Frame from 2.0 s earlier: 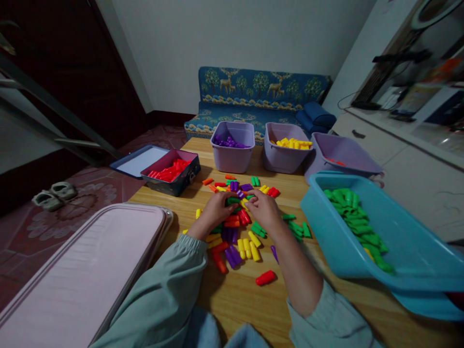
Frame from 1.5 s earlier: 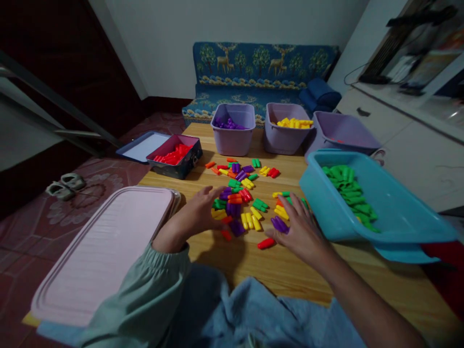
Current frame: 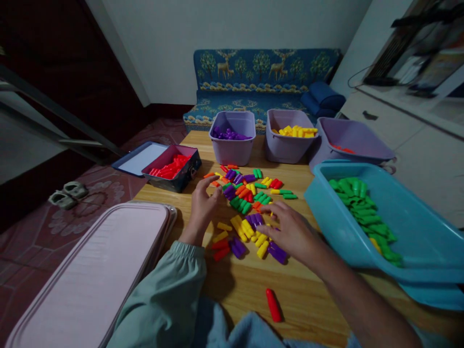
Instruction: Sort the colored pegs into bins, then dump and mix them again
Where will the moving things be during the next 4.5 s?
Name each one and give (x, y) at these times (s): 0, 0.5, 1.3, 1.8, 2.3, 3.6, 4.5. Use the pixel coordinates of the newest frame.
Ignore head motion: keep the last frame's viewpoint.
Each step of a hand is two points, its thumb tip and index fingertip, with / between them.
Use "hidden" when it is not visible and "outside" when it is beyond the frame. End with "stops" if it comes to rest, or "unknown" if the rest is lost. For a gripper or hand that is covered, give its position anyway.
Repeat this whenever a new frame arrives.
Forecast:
red peg: (273, 304) (261, 235) hidden hidden hidden hidden hidden
bunch of purple pegs: hidden (230, 191) (230, 190) (234, 187) (221, 184) hidden (241, 189)
bunch of orange pegs: hidden hidden hidden (247, 194) (264, 189) hidden hidden
left hand: (220, 186)/(220, 177) (228, 194)/(229, 187) (228, 190)/(233, 183) (237, 187)/(234, 181) (230, 184)/(228, 181) (250, 222)/(263, 210) (237, 185)/(238, 192)
right hand: (259, 225)/(258, 213) (262, 235)/(260, 229) (251, 195)/(250, 194) (241, 196)/(245, 188) (258, 191)/(260, 186) (259, 190)/(260, 188) (257, 186)/(257, 188)

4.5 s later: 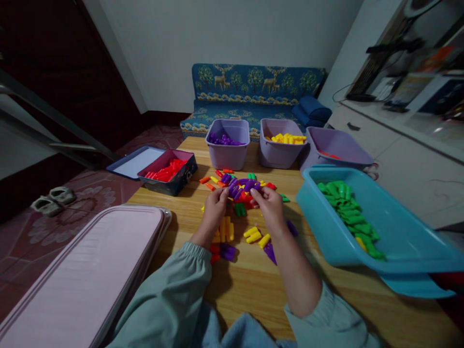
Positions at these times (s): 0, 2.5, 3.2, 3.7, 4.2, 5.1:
bunch of purple pegs: (235, 190) (231, 140) stops
bunch of orange pegs: hidden hidden (250, 200) (252, 198) (262, 197) hidden
left hand: (231, 188)/(232, 195) (233, 141)/(235, 131) (234, 204)/(245, 195) (233, 202)/(241, 196) (237, 205)/(242, 201) (235, 189)/(235, 184)
right hand: (251, 189)/(251, 191) (238, 199)/(240, 194) (252, 206)/(247, 187) (251, 201)/(246, 193) (258, 199)/(257, 198) (256, 195)/(249, 198)

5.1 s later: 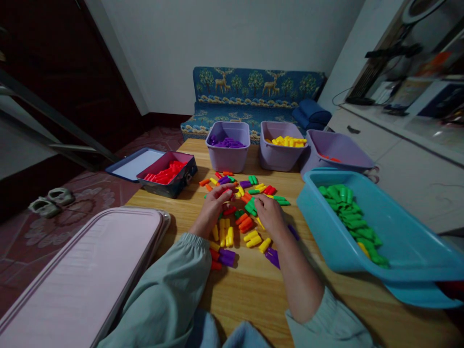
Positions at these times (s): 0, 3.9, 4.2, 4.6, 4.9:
left hand: (235, 192)/(235, 187) (230, 203)/(233, 196) (230, 220)/(240, 206) (241, 212)/(237, 201) (245, 213)/(238, 196)
right hand: (256, 199)/(250, 201) (249, 201)/(252, 194) stops

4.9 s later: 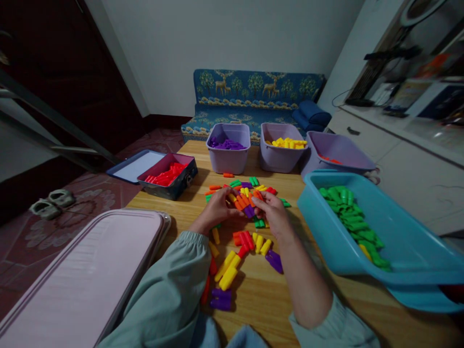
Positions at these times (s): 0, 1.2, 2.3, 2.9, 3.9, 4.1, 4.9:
bunch of orange pegs: (256, 196) hidden (246, 192) stops
left hand: (245, 215)/(238, 198) (250, 201)/(251, 197) (240, 192)/(235, 190) (244, 197)/(237, 194) (241, 193)/(240, 189) (244, 196)/(241, 191) (246, 195)/(245, 190)

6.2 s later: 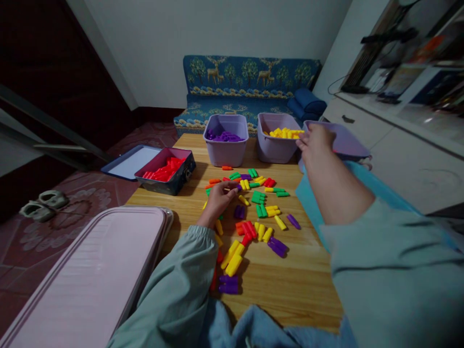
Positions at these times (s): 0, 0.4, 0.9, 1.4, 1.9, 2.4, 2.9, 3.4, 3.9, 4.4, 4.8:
bunch of green pegs: (259, 199) (258, 198) (268, 193) (270, 195) (257, 198) (253, 203) (264, 189) (259, 189) (271, 191) (262, 192) (254, 191)
left hand: (240, 190)/(240, 186) (239, 190)/(240, 187) (247, 193)/(248, 190) (257, 215)/(262, 207) (243, 198)/(249, 187) (242, 199)/(252, 194) (244, 193)/(245, 191) (248, 189)/(247, 200) (248, 185)/(240, 201) (251, 191)/(250, 187) (241, 183)/(238, 184)

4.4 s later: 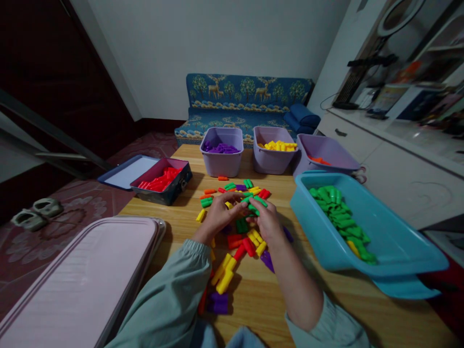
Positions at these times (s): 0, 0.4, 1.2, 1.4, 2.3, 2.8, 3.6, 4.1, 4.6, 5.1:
bunch of green pegs: (255, 203) (247, 202) (298, 183) (331, 189) (334, 205) stops
small bunch of orange pegs: hidden hidden (234, 238) (234, 238) (234, 238) (233, 225) (237, 202) (252, 248) (256, 244) (245, 202)
left hand: (244, 202)/(244, 199) (235, 194)/(232, 195) (227, 195)/(229, 195) (212, 197)/(217, 189) (211, 204)/(214, 196) (220, 196)/(220, 193) (237, 197)/(239, 192) (239, 213)/(238, 209) (253, 250)/(257, 245) (239, 199)/(243, 200)
right hand: (249, 198)/(249, 199) (243, 200)/(242, 196) (301, 182)/(303, 180) (339, 187)/(340, 178) (249, 224)/(240, 218) (234, 228)/(232, 221) (237, 204)/(242, 200) (258, 203)/(256, 199) (269, 211)/(257, 202) (244, 201)/(246, 193)

